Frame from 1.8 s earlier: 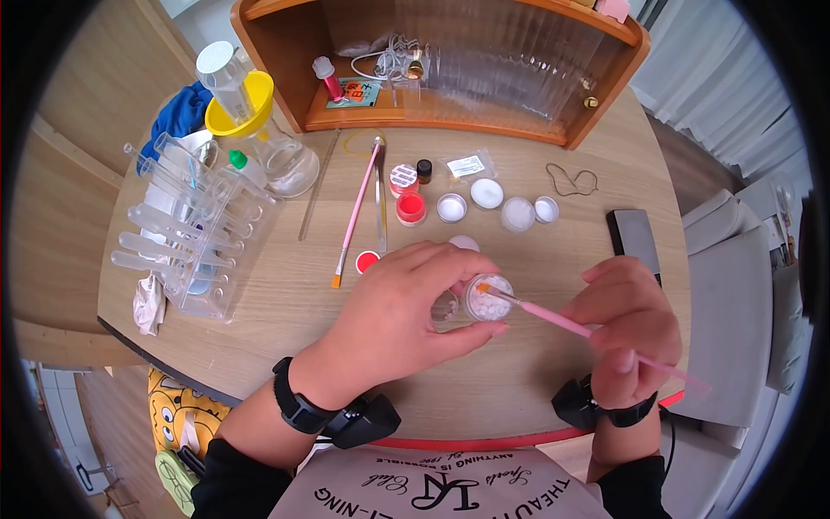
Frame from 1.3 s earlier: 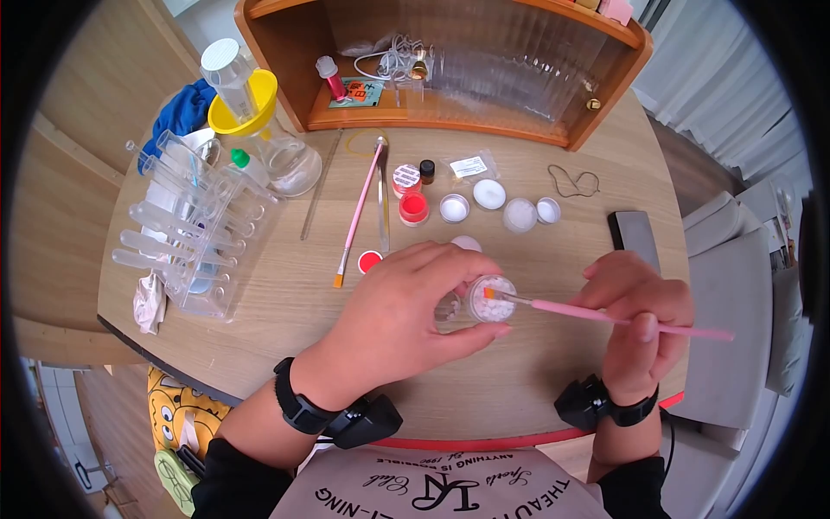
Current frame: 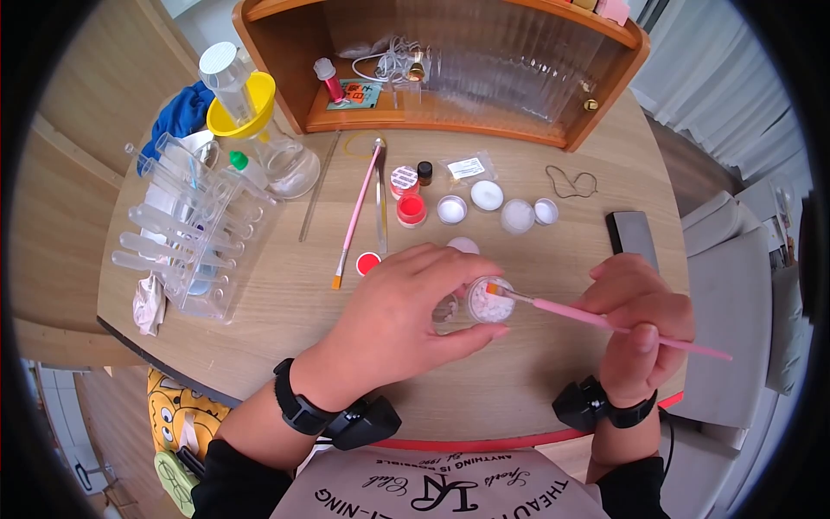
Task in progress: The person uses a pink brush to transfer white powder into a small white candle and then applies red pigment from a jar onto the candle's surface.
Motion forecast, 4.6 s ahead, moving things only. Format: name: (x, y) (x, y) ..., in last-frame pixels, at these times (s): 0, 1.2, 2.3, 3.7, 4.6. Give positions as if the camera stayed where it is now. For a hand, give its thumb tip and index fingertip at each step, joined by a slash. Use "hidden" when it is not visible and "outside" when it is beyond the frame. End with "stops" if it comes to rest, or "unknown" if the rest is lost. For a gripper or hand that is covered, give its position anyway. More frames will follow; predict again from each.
pink brush with orange bristles: (606, 323) (604, 318) (595, 350) (665, 259) (675, 269)
right hand: (629, 332)/(605, 322) (628, 325)/(606, 313) (616, 370)/(594, 352) (677, 252)/(652, 248) (686, 264)/(661, 259)

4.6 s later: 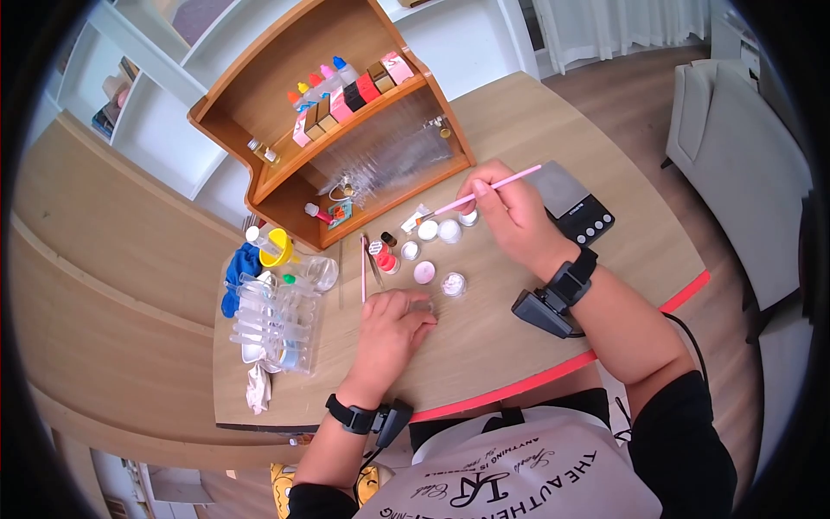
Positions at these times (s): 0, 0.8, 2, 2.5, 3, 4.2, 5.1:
pink brush with orange bristles: (479, 193) (480, 194) (441, 248) (428, 262) (430, 257) (405, 218) (428, 212)
left hand: (428, 328)/(427, 320) (417, 318)/(417, 311) (420, 322)/(401, 295) (416, 318)/(403, 296) (415, 318)/(403, 296) (348, 293)/(343, 287) (351, 291)/(347, 287)
right hand: (473, 185)/(468, 196) (473, 190)/(468, 197) (444, 246)/(441, 255) (444, 263)/(436, 265) (449, 255)/(439, 259) (445, 214)/(442, 211) (453, 215)/(441, 206)

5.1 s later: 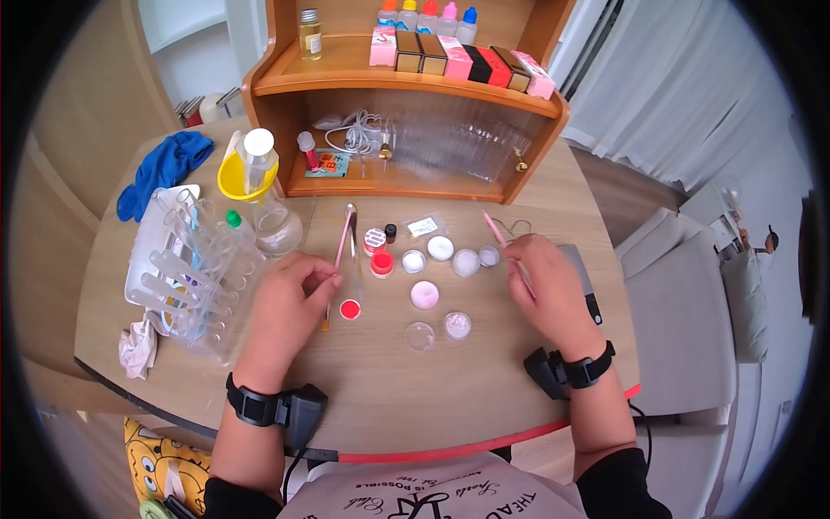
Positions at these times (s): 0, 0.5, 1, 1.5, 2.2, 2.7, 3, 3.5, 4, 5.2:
pink brush with orange bristles: (511, 257) (523, 259) (520, 255) (508, 263) (518, 278) stops
left hand: (334, 284)/(328, 276) (338, 287)/(333, 277) (345, 292)/(341, 281) (349, 291)/(345, 282) (418, 337)/(412, 326) (503, 389)/(499, 369) (503, 386)/(511, 363) (497, 375)/(498, 352) (531, 364)/(548, 363) (554, 359)/(543, 324)
right hand: (518, 267)/(516, 252) (556, 295)/(539, 273) (539, 286)/(530, 266) (524, 283)/(523, 271) (563, 225)/(547, 216) (537, 202)/(526, 190) (557, 169)/(544, 158) (529, 166)/(514, 158) (623, 120)/(603, 108) (626, 137)/(605, 145)

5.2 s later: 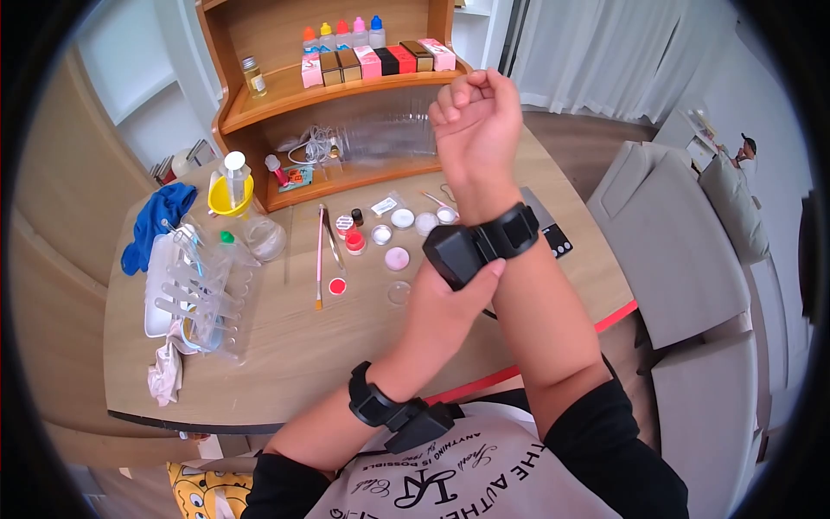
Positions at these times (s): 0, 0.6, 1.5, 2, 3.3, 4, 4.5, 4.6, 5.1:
left hand: (499, 264)/(484, 242) (485, 267)/(471, 237) (468, 262)/(466, 247) (446, 248)/(443, 238) (542, 277)/(547, 225) (483, 261)/(484, 219) (497, 273)/(495, 259) (500, 273)/(483, 237) (491, 254)/(486, 248)
right hand: (493, 70)/(474, 83) (505, 90)/(490, 105) (475, 82)/(453, 103) (464, 49)/(443, 78) (405, 218)/(411, 208) (510, 100)/(490, 108) (460, 148)/(463, 158) (484, 133)/(471, 151) (434, 160)/(439, 164)

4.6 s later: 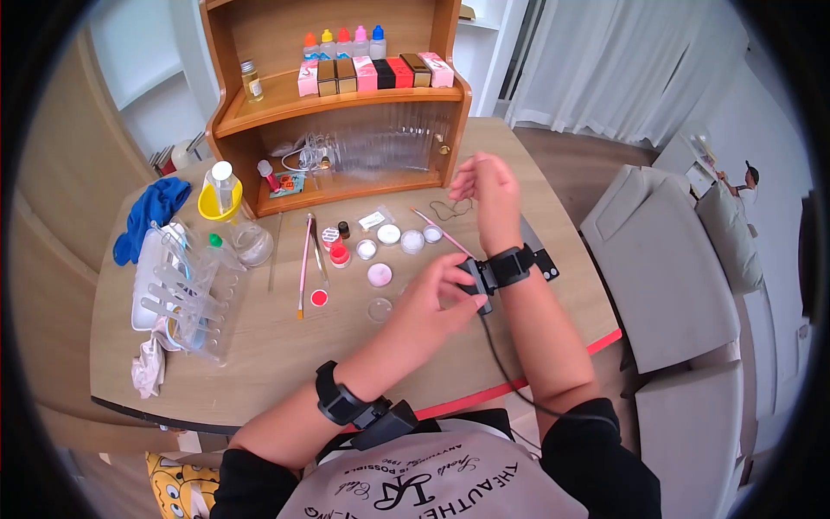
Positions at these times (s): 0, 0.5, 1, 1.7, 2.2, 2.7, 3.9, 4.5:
left hand: (479, 300)/(465, 262) (471, 281)/(468, 273) (477, 311)/(469, 299) (459, 334)/(443, 306) (459, 343)/(452, 306) (451, 327)/(455, 320) (417, 316)/(418, 300) (358, 277)/(359, 265)
right hand: (475, 156)/(460, 173) (422, 181)/(427, 185) (430, 175)/(428, 184) (423, 215)/(421, 208) (451, 184)/(434, 181) (447, 185)/(431, 184) (439, 217)/(438, 206) (463, 220)/(462, 211)

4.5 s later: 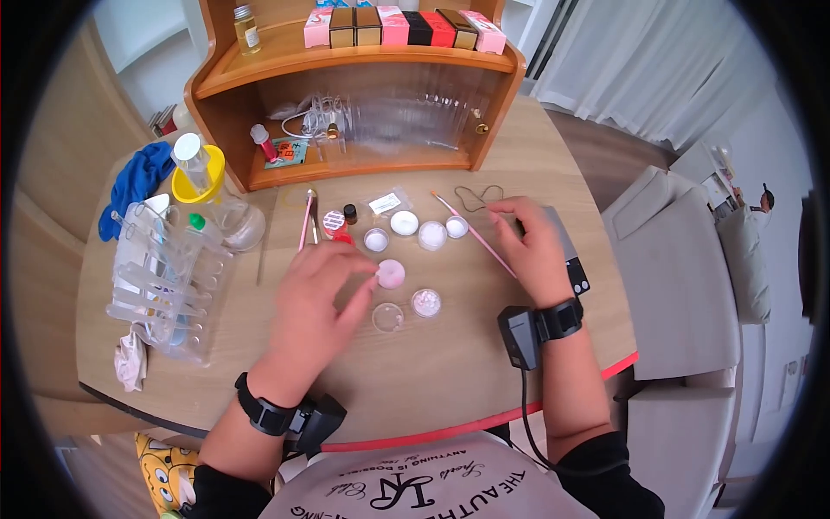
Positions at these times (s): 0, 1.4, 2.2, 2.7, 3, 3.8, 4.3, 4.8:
pink brush with orange bristles: (477, 236) (477, 236) (477, 236) (472, 226) (483, 234) (520, 211) (490, 215) (483, 219)
left hand: (366, 286)/(368, 272) (400, 456)/(418, 436) (456, 411)/(454, 402) (323, 262)/(337, 255) (332, 276)/(345, 269) (337, 284)/(348, 275) (330, 274)/(343, 264) (335, 277)/(345, 269)
right hand: (499, 219)/(498, 208) (495, 216)/(494, 213) (486, 223)/(486, 219) (481, 237)/(490, 233) (483, 237)/(490, 232) (529, 207)/(514, 202) (489, 223)/(477, 201) (494, 233)/(478, 213)

